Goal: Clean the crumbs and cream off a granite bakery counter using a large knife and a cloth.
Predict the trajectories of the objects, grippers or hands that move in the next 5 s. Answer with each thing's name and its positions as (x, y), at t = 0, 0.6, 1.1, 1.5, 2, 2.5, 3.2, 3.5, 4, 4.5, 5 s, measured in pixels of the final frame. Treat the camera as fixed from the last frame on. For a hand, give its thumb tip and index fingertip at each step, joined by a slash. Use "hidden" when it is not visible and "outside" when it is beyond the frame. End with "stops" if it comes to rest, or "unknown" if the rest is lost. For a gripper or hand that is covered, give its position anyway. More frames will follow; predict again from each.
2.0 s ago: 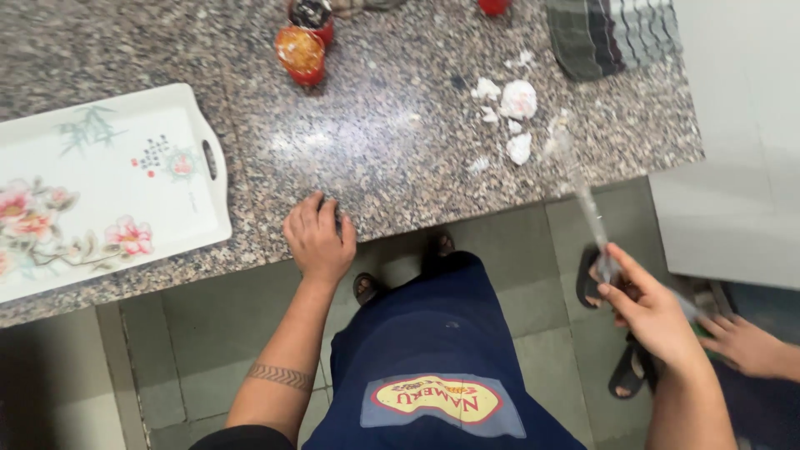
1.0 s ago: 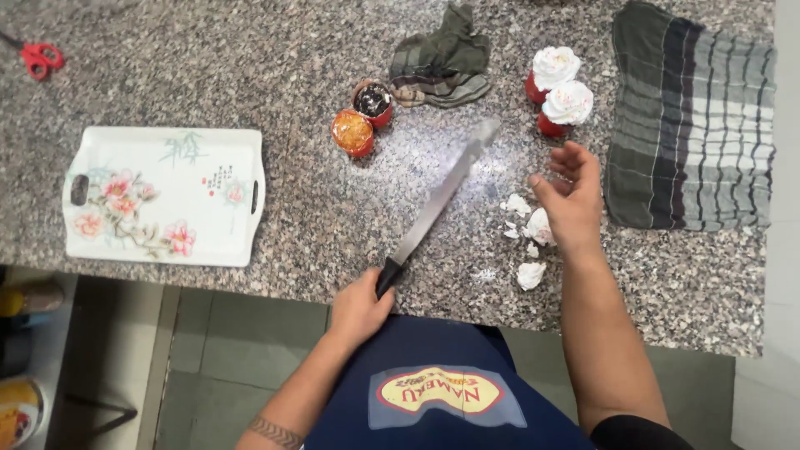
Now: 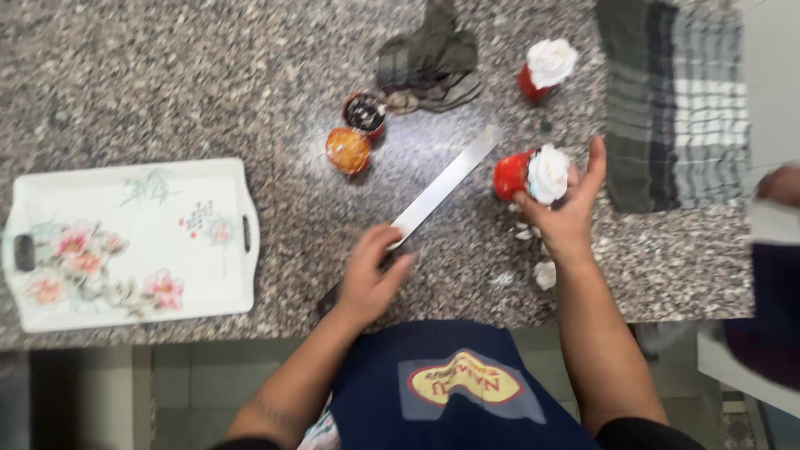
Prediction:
chocolate cupcake in red cup: (519, 176) (481, 256) (484, 259) (461, 234) (443, 237) (448, 250) (397, 246) (357, 216) (321, 162) (327, 160) (320, 159)
white cream swirl topping: (549, 174) (516, 260) (519, 269) (518, 280) (621, 245) (568, 216) (558, 228) stops
left hand: (409, 261)/(400, 233) (472, 281)/(471, 226) (474, 285)/(473, 225) (459, 262)/(453, 209) (431, 257)/(430, 212) (430, 265)/(435, 227) (383, 263)/(410, 235) (369, 236)/(341, 194) (345, 185)/(296, 162) (337, 188)/(294, 158) (335, 189)/(292, 160)
right hand: (519, 197)/(596, 141) (503, 308)/(527, 213) (502, 298)/(508, 242) (503, 305)/(510, 256) (594, 265)/(633, 214) (551, 228)/(582, 186) (612, 268)/(605, 269) (606, 251)/(625, 227) (545, 168)/(575, 128) (535, 90)/(606, 20) (536, 87)/(600, 16)

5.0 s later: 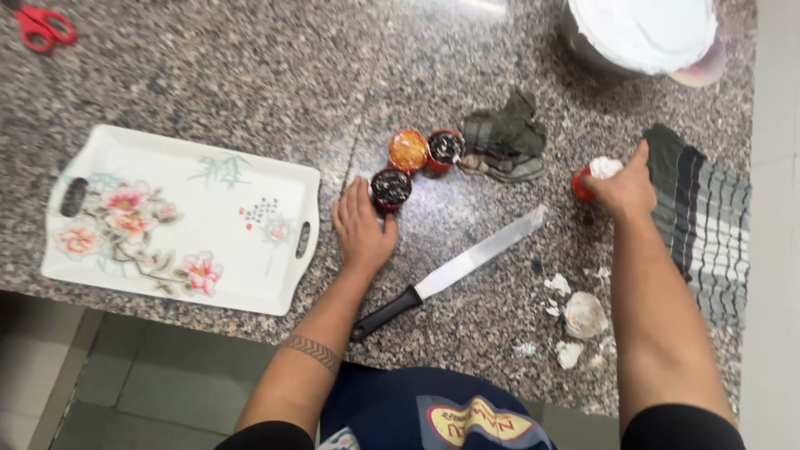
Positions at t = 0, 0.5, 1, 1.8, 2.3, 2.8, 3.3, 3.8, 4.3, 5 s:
golden cupcake in red cup: (591, 183) (529, 252) (496, 302) (497, 305) (497, 294) (479, 279) (493, 286) (494, 299) (517, 315) (513, 302)
white cream swirl topping: (606, 167) (556, 253) (519, 309) (516, 313) (518, 312) (657, 319) (590, 310) stops
left hand: (388, 217)/(360, 180) (447, 257)/(429, 205) (483, 332)/(489, 278) (480, 338)/(487, 285) (480, 329)/(484, 275) (462, 304)/(462, 261) (462, 304)/(473, 275) (465, 334)/(477, 285) (478, 339)/(505, 294) (481, 323)/(494, 276)
right hand: (585, 182)/(652, 140) (529, 273)/(587, 212) (501, 337)/(526, 272) (506, 339)/(526, 286) (510, 342)/(530, 289) (643, 344)/(682, 326) (639, 334)/(652, 322) (630, 356)/(658, 342) (564, 348)/(579, 312) (561, 333)/(566, 304)

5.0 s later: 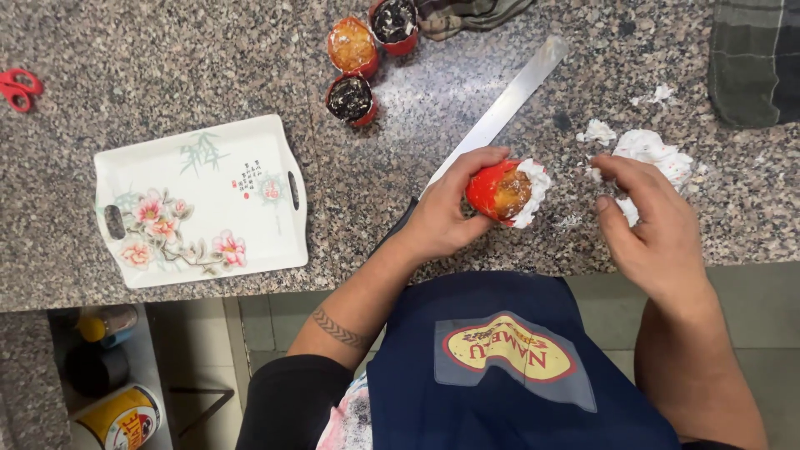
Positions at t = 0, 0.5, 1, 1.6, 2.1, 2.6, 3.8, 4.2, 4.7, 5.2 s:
golden cupcake in red cup: (505, 193) (515, 200) (515, 198) (488, 178) (485, 195) (520, 205) stops
left hand: (499, 215)/(497, 156) (497, 217)/(510, 164) (497, 216)/(508, 163) (487, 203)/(485, 152) (499, 238)/(496, 174) (528, 232)/(529, 166) (520, 238)/(517, 168) (518, 232)/(522, 169) (519, 220)/(524, 170) (516, 222)/(522, 166)
right hand: (602, 200)/(601, 161) (592, 206)/(558, 183) (611, 195)/(588, 171) (706, 175)/(751, 143) (703, 237)/(707, 219) (652, 228)/(654, 194) (630, 203)/(633, 176) (561, 229)/(547, 179) (580, 230)/(555, 189) (576, 228)/(551, 190)

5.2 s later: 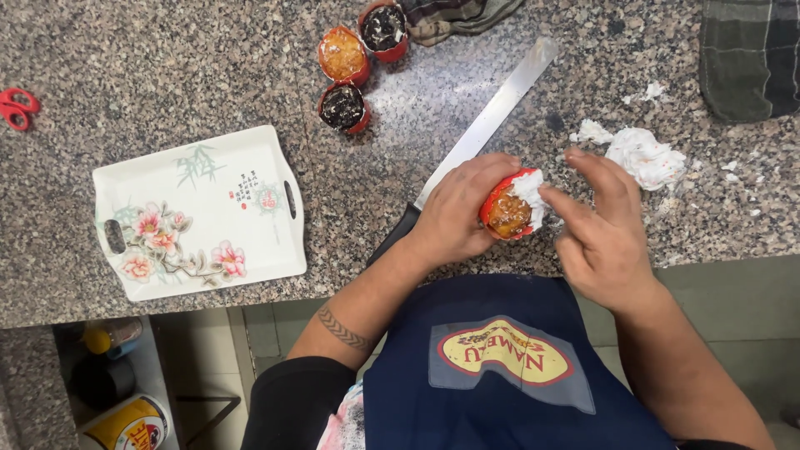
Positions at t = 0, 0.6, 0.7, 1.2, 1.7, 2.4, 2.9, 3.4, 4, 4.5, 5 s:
golden cupcake in red cup: (512, 205) (514, 204) (508, 202) (497, 201) (499, 203) (503, 207) (494, 201) (460, 184) (482, 199) (489, 199) (488, 191)
left hand: (512, 221)/(515, 165) (511, 220)/(513, 166) (509, 220)/(507, 163) (499, 227)/(491, 167) (498, 226)/(497, 164) (492, 225)/(508, 170) (500, 216)/(495, 163) (471, 213)/(463, 150) (499, 231)/(482, 160) (507, 216)/(477, 164) (501, 215)/(477, 154)
right hand: (572, 227)/(545, 189) (602, 219)/(590, 199) (644, 211)/(647, 192) (717, 177)/(708, 143) (551, 212)/(527, 161) (555, 217)/(523, 179) (609, 224)/(581, 205) unknown

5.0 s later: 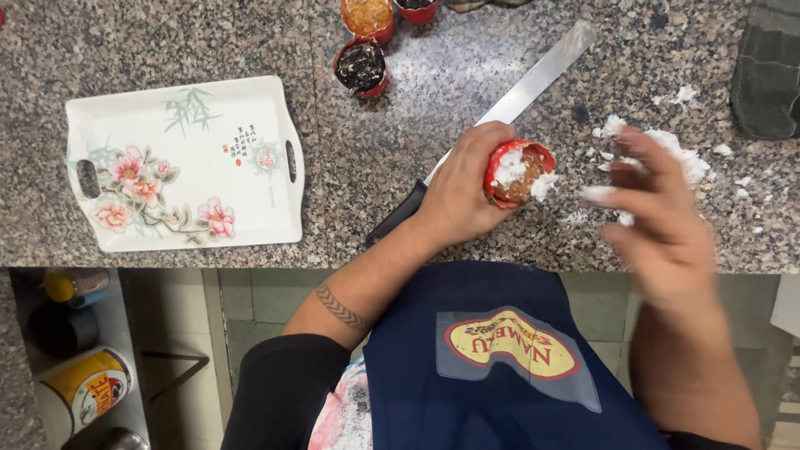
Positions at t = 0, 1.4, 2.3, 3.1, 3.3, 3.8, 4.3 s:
golden cupcake in red cup: (520, 174) (521, 187) (423, 137) (411, 147) stops
crumpled dark green cloth: (481, 4) (481, 4) (481, 4) (481, 4) (481, 4) outside outside
left hand: (522, 200)/(510, 132) (516, 218)/(533, 144) (422, 166)/(400, 123) (375, 160)/(367, 140) (437, 111)/(432, 94) outside outside
right hand: (611, 233)/(600, 204) (561, 213)/(526, 200) (790, 188)/outside outside (788, 217)/(798, 220) outside (738, 118)/(695, 62)

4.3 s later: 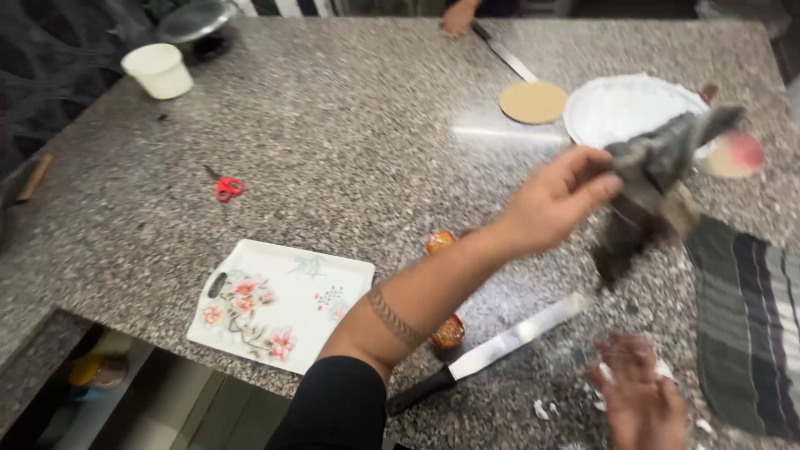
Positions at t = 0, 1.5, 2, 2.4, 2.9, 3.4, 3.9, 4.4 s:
crumpled dark green cloth: (656, 181) (547, 362) (547, 291) (585, 324) (603, 269) (549, 365) (597, 338) (587, 390)
left hand: (612, 191)/(617, 178) (559, 363)/(547, 344) (545, 349)/(544, 302) (574, 350)/(568, 331) (585, 323)/(596, 285) (561, 375)/(569, 361) (592, 369)/(603, 356) (609, 372)/(613, 387)
right hand: (671, 385)/(643, 345) (540, 367)/(606, 288) (648, 337)/(677, 286) (527, 375)/(617, 298) (789, 409)/(674, 307) outside/(722, 360) outside/(576, 398) (579, 376)/(607, 290)

